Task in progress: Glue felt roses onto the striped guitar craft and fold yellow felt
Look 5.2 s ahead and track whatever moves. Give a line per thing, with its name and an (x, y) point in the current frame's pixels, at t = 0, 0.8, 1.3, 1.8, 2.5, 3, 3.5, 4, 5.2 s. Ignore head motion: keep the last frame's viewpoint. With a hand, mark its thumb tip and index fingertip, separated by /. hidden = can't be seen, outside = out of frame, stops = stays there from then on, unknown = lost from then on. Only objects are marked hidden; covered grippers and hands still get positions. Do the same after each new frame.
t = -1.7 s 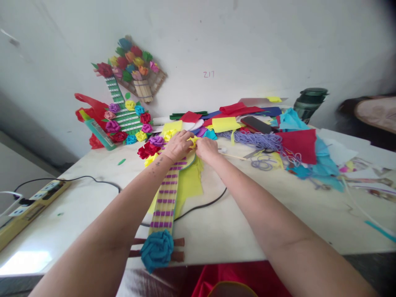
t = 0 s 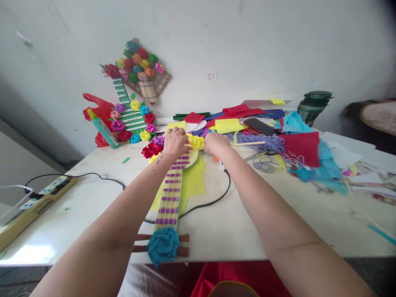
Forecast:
purple-striped guitar craft with felt roses: (174, 173) (175, 172) (175, 173) (174, 176) (163, 155) stops
thin wooden stick: hidden (228, 141) (225, 142) (217, 145) (220, 139) (221, 137) (218, 144) (217, 144) (220, 142)
left hand: (193, 146)/(188, 144) (181, 136)/(180, 138) (182, 153)/(171, 157) (191, 168)/(175, 155) (171, 163)/(163, 134) (159, 160)/(161, 139) (157, 161)/(163, 143) (172, 143)/(172, 139) (181, 155)/(184, 151)

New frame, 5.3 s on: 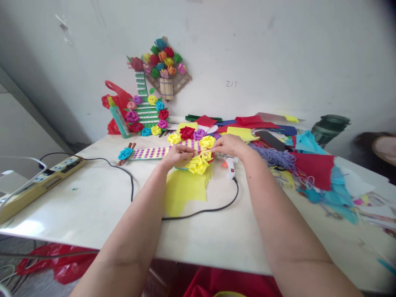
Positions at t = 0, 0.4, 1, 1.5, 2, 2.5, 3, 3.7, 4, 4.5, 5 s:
purple-striped guitar craft with felt roses: (173, 152) (173, 152) (173, 152) (173, 152) (173, 152) (173, 152) (173, 152) (173, 152) (172, 152) (174, 149) (172, 141)
thin wooden stick: (233, 148) (233, 148) (231, 149) (232, 148) (244, 144) (242, 144) (238, 145) (236, 144) (235, 144) (236, 144) (236, 141)
right hand: (212, 151)/(212, 151) (212, 152)/(212, 151) (210, 153)/(211, 153) (209, 153)/(211, 153) (221, 145)/(223, 146) (222, 139)/(224, 142) (221, 138)/(222, 141) (216, 140)/(217, 142) (217, 140)/(217, 143) (218, 139)/(219, 143) (218, 133)/(218, 138)

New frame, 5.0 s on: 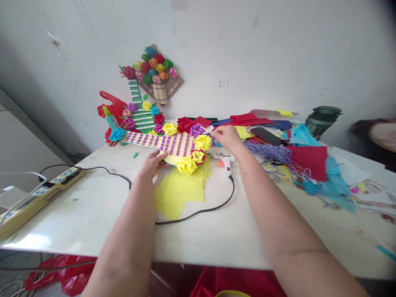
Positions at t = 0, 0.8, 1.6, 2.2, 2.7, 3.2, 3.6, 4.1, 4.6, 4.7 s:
thin wooden stick: (230, 139) (233, 139) (230, 140) (225, 142) (221, 147) (220, 147) (219, 148) (219, 148) (217, 145) (217, 143)
right hand: (212, 133)/(213, 139) (215, 134)/(219, 142) (213, 139)/(218, 145) (209, 141)/(213, 145) (203, 149)/(205, 150) (204, 147)/(204, 148) (201, 149)/(203, 150) (203, 148)/(203, 147) (203, 138)/(205, 144) (207, 136)/(207, 140)

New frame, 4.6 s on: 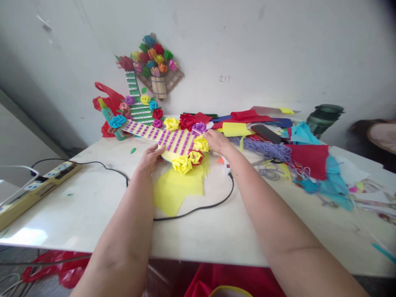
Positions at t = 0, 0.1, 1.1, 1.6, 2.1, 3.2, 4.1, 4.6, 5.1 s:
purple-striped guitar craft with felt roses: (168, 139) (168, 138) (168, 146) stops
thin wooden stick: (217, 142) (217, 139) (230, 140) (229, 140) hidden (227, 142) stops
left hand: (167, 148)/(166, 144) (167, 148)/(165, 145) (169, 155)/(160, 153) (173, 154)/(176, 141) (174, 152)/(179, 143) (188, 143)/(189, 139) (182, 136)/(183, 129) (186, 138)/(187, 135) (186, 139)/(189, 137)
right hand: (203, 133)/(204, 140) (207, 131)/(207, 136) (210, 139)/(212, 143) (209, 137)/(210, 141) unknown

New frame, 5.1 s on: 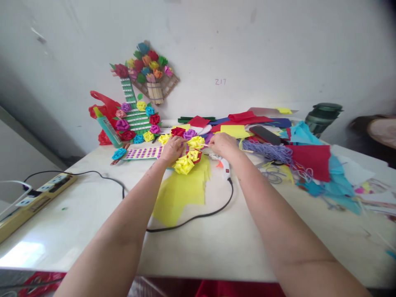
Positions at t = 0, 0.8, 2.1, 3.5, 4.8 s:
right hand: (210, 145)/(210, 146) (206, 147)/(197, 141) (205, 142)/(202, 140) (203, 143)/(204, 141) (203, 145)/(194, 143)

